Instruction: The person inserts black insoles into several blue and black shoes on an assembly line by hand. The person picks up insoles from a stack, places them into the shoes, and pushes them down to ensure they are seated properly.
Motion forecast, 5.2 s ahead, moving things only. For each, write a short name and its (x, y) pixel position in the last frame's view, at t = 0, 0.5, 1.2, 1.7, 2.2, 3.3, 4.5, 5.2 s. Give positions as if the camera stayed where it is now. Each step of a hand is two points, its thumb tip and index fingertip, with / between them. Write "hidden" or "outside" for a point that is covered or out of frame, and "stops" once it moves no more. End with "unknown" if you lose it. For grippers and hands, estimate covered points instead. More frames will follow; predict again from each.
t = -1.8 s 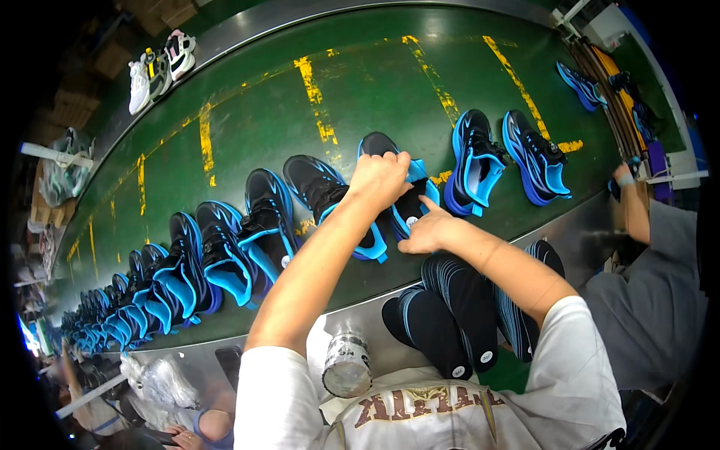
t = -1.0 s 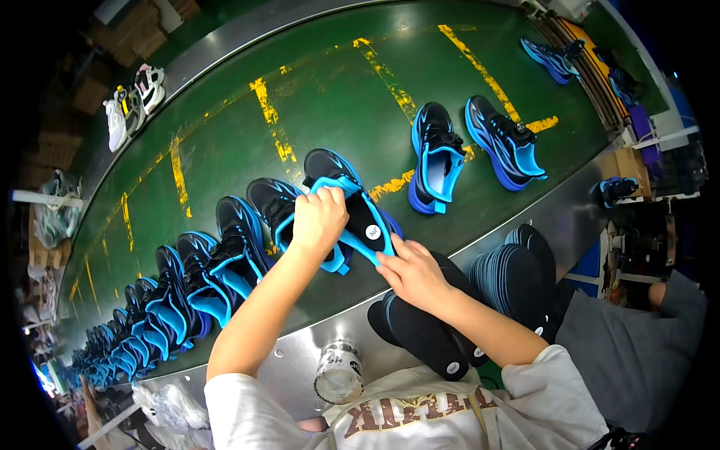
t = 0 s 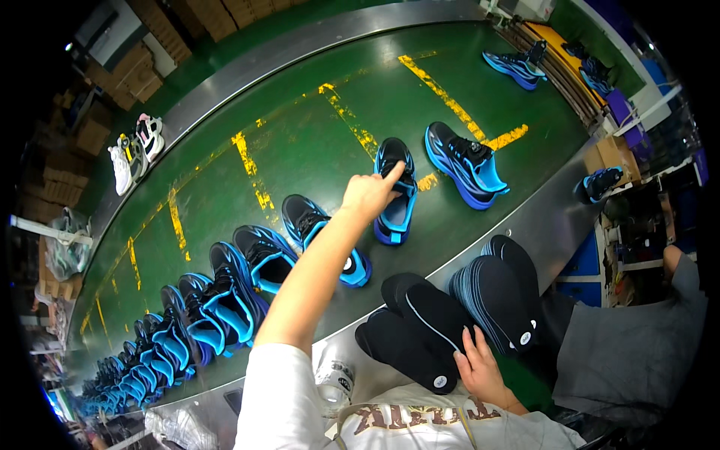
black and blue sneaker: (395, 193) (376, 213) (377, 218) (376, 217) (374, 216) (376, 219) (369, 218) (368, 216)
black insole with white sticker: (436, 315) (438, 244) (386, 219) (383, 221) (381, 220) (390, 235) (405, 237) (404, 235)
left hand: (399, 193)/(397, 166) (363, 188)/(348, 197) (370, 196)/(359, 200) (370, 191)/(361, 196) (368, 190)/(361, 197) (371, 228)/(370, 220) (382, 240)/(382, 233) (385, 233)/(381, 229)
right hand: (457, 358)/(466, 332) (435, 239)/(441, 243) (394, 231)/(398, 230) (397, 239)/(397, 234) (387, 234)/(392, 229) (416, 280)/(417, 268) (420, 261)/(421, 245) (427, 259)/(423, 233)

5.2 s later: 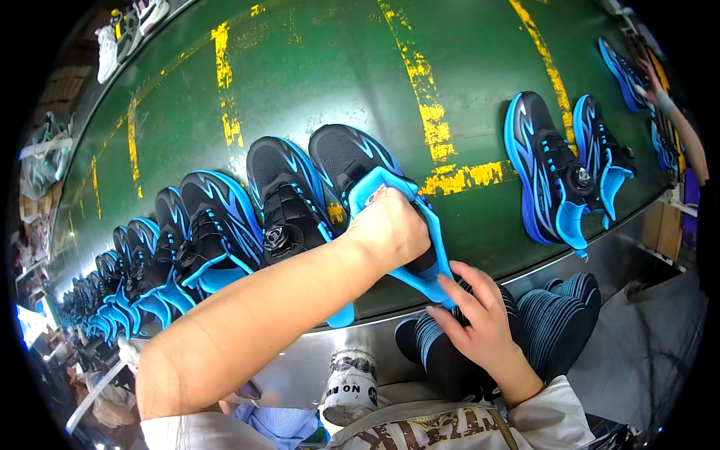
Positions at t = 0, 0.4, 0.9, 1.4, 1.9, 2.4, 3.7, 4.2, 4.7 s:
black and blue sneaker: (549, 172) (547, 173) (488, 163) (488, 163) (488, 163) (488, 163) (510, 182) (513, 187) (503, 177)
black insole with white sticker: (423, 259) (408, 245) stops
black insole with white sticker: hidden (516, 351) (516, 351) (516, 351) (516, 351) (516, 351) (540, 203) (536, 203) (522, 186)
left hand: (396, 239)/(392, 231) (384, 401)/(377, 400) (384, 396)/(387, 389) (383, 392)/(381, 387) (413, 385)/(404, 367) (403, 440)/(400, 430) (509, 125)/(487, 146) (521, 147)/(501, 145) (515, 149)/(498, 141)
right hand: (441, 309)/(452, 277) (553, 234)/(571, 216) (489, 296)/(504, 269) (465, 377)/(484, 358) (468, 374)/(491, 353) (478, 381)/(503, 361) (531, 211)/(532, 207) (523, 231)/(528, 215) (499, 204)/(496, 194)

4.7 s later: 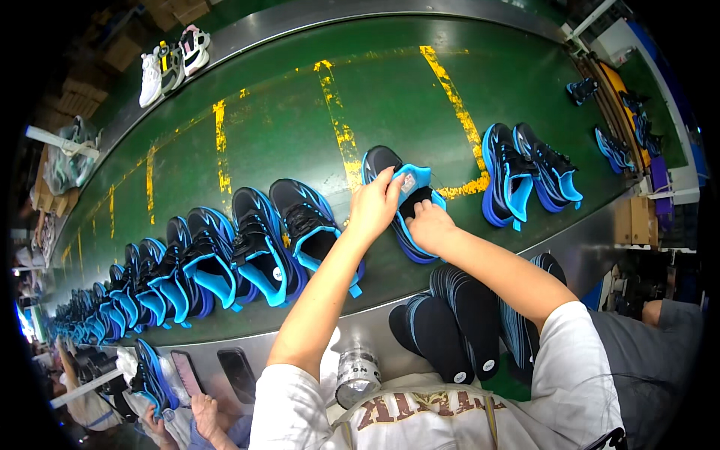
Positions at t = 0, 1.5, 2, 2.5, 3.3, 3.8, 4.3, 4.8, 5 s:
black and blue sneaker: (405, 204) (423, 199) stops
black and blue sneaker: (506, 175) (506, 175) (499, 175) (455, 199) (449, 198) (446, 195) (450, 193) (457, 203) (456, 190)
black insole with white sticker: (415, 206) (457, 222) stops
black insole with white sticker: (474, 318) (474, 318) (500, 304) (465, 212) (453, 199) (448, 201) (467, 211) (476, 199) (476, 199)
left hand: (400, 179)/(392, 177) (416, 115)/(415, 108) (503, 147)/(494, 130) (453, 166)/(436, 167) (458, 170)/(440, 180) (453, 174)/(439, 177) (453, 193)/(451, 174) (450, 213)/(452, 203) (437, 170)/(432, 167)
right hand: (415, 229)/(415, 222) (480, 346)/(497, 319) (518, 347)/(532, 325) (475, 218)/(476, 218) (463, 217)/(462, 214) (458, 226)/(458, 223) (464, 247)/(474, 241) (482, 275)/(481, 261) (507, 241)/(511, 216)

